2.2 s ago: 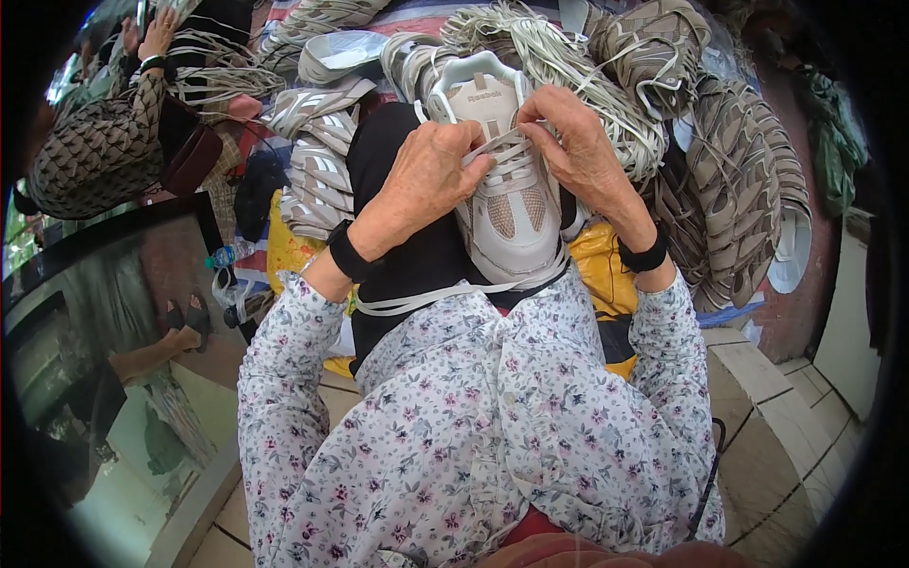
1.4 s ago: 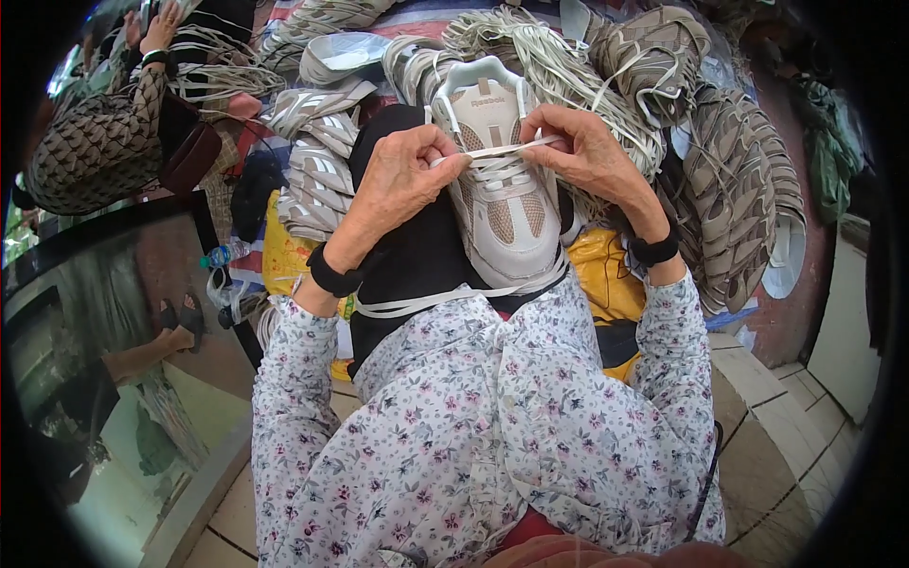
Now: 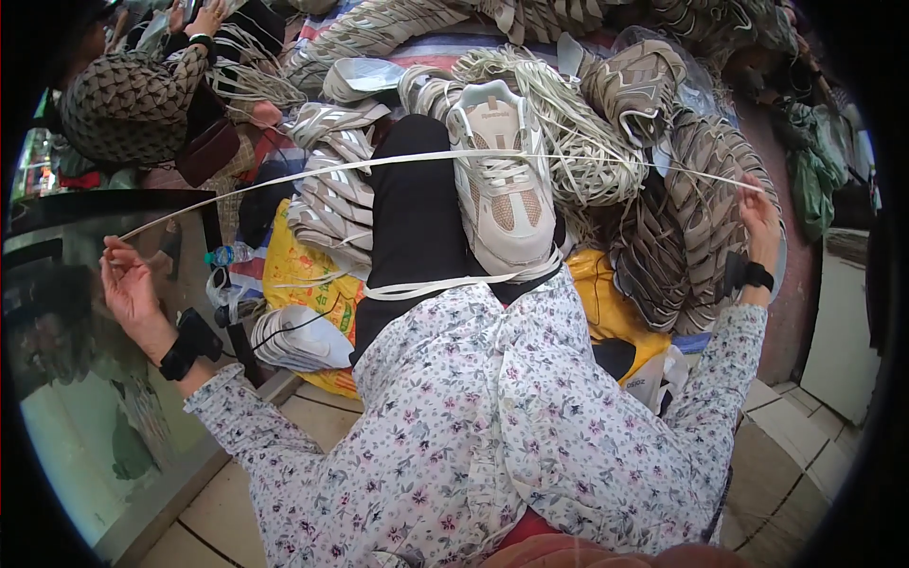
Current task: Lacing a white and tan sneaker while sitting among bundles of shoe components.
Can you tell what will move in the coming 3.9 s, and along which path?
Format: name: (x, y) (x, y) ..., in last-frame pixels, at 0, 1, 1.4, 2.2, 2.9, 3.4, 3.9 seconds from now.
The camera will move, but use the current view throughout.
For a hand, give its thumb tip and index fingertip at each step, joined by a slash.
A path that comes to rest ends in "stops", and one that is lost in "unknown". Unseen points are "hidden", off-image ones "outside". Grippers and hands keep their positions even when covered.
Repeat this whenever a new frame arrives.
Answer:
flat white shoelace: (501, 159) (500, 162) (498, 162) (487, 171) (502, 164) (510, 172) (521, 168)
left hand: (103, 262)/(106, 254) (293, 153)/(301, 135) (441, 141)/(445, 147) (463, 159)/(453, 168) (469, 138)/(464, 138) (506, 137)/(513, 132) (508, 151)/(511, 148)
right hand: (755, 189)/(751, 175) (541, 145)/(534, 140) (539, 153)/(533, 147) (487, 150)/(481, 143) (528, 126)/(530, 125) (529, 154)/(531, 158) (564, 171)/(565, 174)

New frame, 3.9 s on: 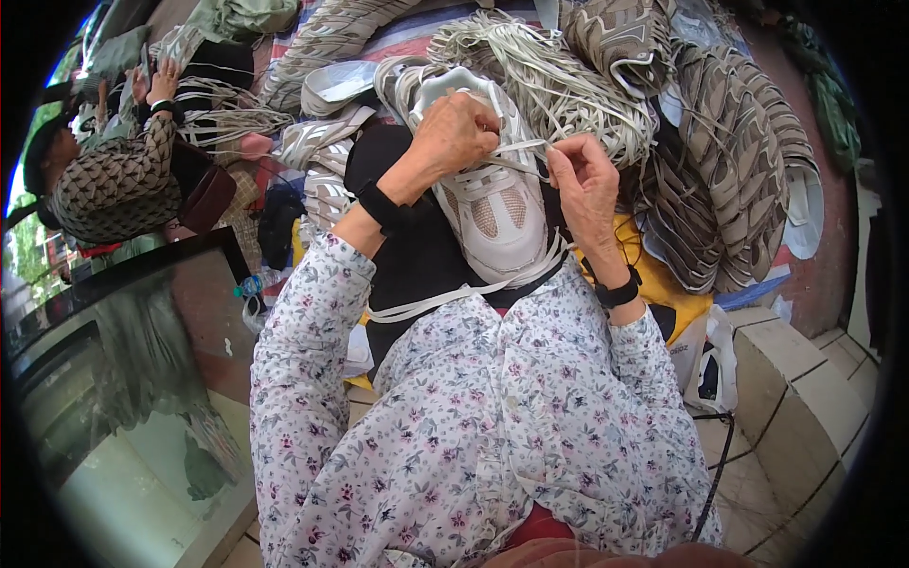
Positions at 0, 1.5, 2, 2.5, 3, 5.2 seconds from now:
flat white shoelace: (504, 153) (470, 149) (457, 150) (466, 149) (467, 151) (479, 147)
left hand: (487, 137)/(492, 132) (222, 239)/(224, 236) (220, 267)/(221, 265) (194, 299)/(195, 297) (190, 251)/(188, 242) (444, 147)/(441, 140)
right hand: (551, 149)/(552, 151) (522, 118)/(518, 123) (484, 139)/(490, 138) (487, 121)/(492, 121) (547, 77)/(543, 81) unknown

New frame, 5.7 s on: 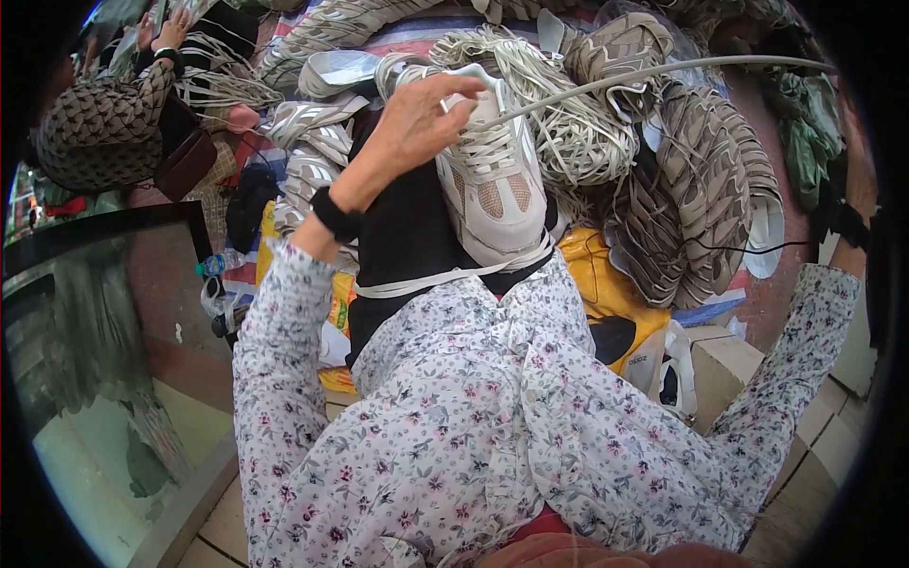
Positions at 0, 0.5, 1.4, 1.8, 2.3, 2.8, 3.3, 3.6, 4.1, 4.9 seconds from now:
white and tan sneaker: (493, 170) (493, 170) (493, 170) (493, 170) (493, 170) (493, 170) (495, 165) (495, 168) (493, 167) (503, 149)
flat white shoelace: (487, 139) (482, 136) (479, 144) (483, 145) (479, 157) (489, 142) (488, 143) (492, 147) (486, 146) (484, 137)
left hand: (473, 105)/(482, 95) (488, 82)/(492, 106) (203, 83)/(217, 74) (125, 192)/(129, 181) (115, 267)/(116, 257) (170, 232)/(175, 220) (256, 243)/(263, 237) (277, 243)/(283, 238) (294, 240)/(300, 234) (390, 175)/(400, 188)

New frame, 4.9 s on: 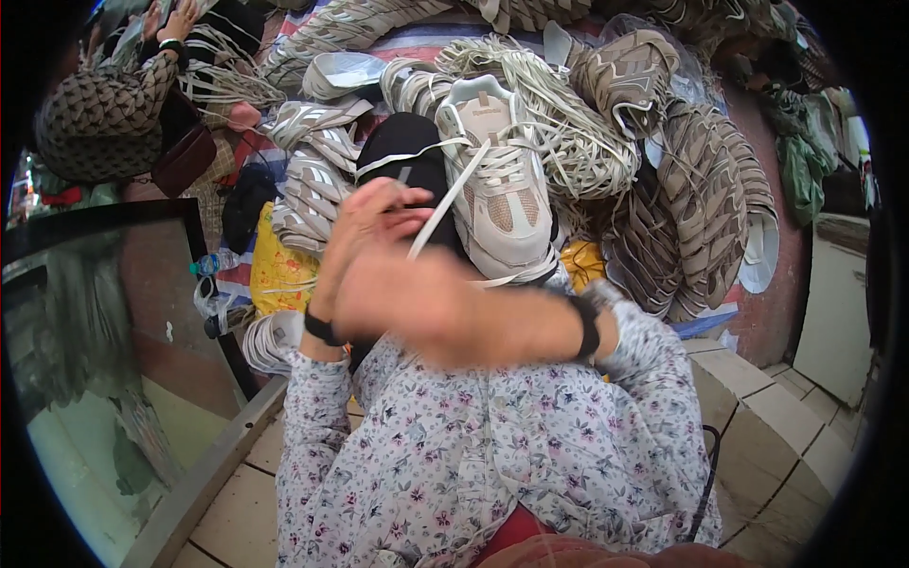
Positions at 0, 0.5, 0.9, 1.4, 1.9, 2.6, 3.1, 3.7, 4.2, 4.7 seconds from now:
flat white shoelace: (487, 156) (450, 159) (487, 157) (487, 160) (493, 158) (498, 160) (496, 161) (489, 168) (488, 155) (486, 156)
left hand: (392, 187)/(402, 199) (419, 177)/(429, 196) (410, 145)/(419, 154) (463, 143)/(455, 147) (462, 146)/(455, 148) (464, 142)/(452, 141) (470, 132)/(456, 135) (463, 153)/(482, 159) (431, 177)/(453, 177) (461, 173)/(450, 158)
right hand: (393, 329)/(374, 326) (464, 193)/(452, 178) (397, 304)/(383, 295) (387, 378)/(403, 370) (385, 377)/(403, 367) (387, 368)/(403, 355) (443, 268)/(429, 249) (503, 144)/(501, 142) (543, 130)/(533, 118) (571, 150)/(566, 148)

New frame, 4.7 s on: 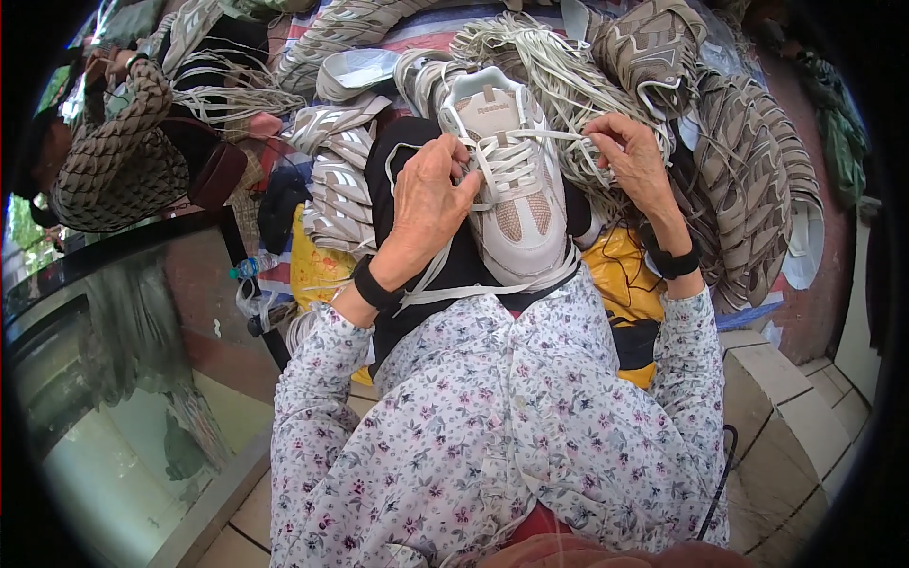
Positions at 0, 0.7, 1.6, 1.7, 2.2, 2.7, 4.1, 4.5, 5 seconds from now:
left hand: (475, 175)/(461, 160) (327, 123)/(327, 114) (455, 140)/(453, 144) (457, 139)/(453, 155) (437, 161)/(441, 179) (203, 243)/(215, 216) (441, 127)/(444, 137) (454, 146)/(456, 155) (463, 154)/(463, 166)
right hand: (594, 139)/(589, 136) (693, 114)/(691, 105) (528, 139)/(525, 132) (529, 140)/(529, 134) (566, 132)/(566, 127) (687, 98)/(677, 84) (543, 130)/(535, 124) (535, 124)/(534, 123) (486, 135)/(484, 130)

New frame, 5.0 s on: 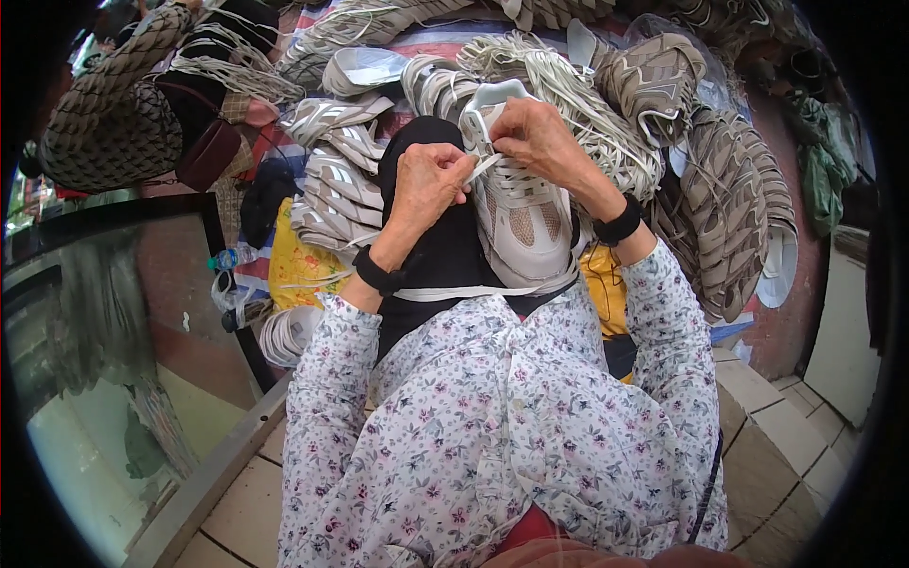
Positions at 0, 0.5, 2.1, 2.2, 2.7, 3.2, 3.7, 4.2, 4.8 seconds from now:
flat white shoelace: (500, 170) (506, 170) (516, 156) (520, 154) (526, 172) (524, 171) (512, 150) (509, 147) (495, 137)
left hand: (474, 159)/(470, 171) (476, 154)/(472, 167) (480, 160)/(481, 143) (498, 144)/(503, 132) (529, 138)/(529, 133) (525, 141)/(523, 140) (432, 106)/(435, 106) (314, 126)/(315, 123) (135, 140)/(136, 134)
right hand: (498, 144)/(496, 139) (497, 150)/(493, 140) (721, 30)/(726, 25) (712, 29)/(713, 23) (550, 156)/(550, 151) (546, 160)/(554, 155) (550, 154)/(547, 142) (560, 157)/(563, 151) (527, 159)/(517, 148)

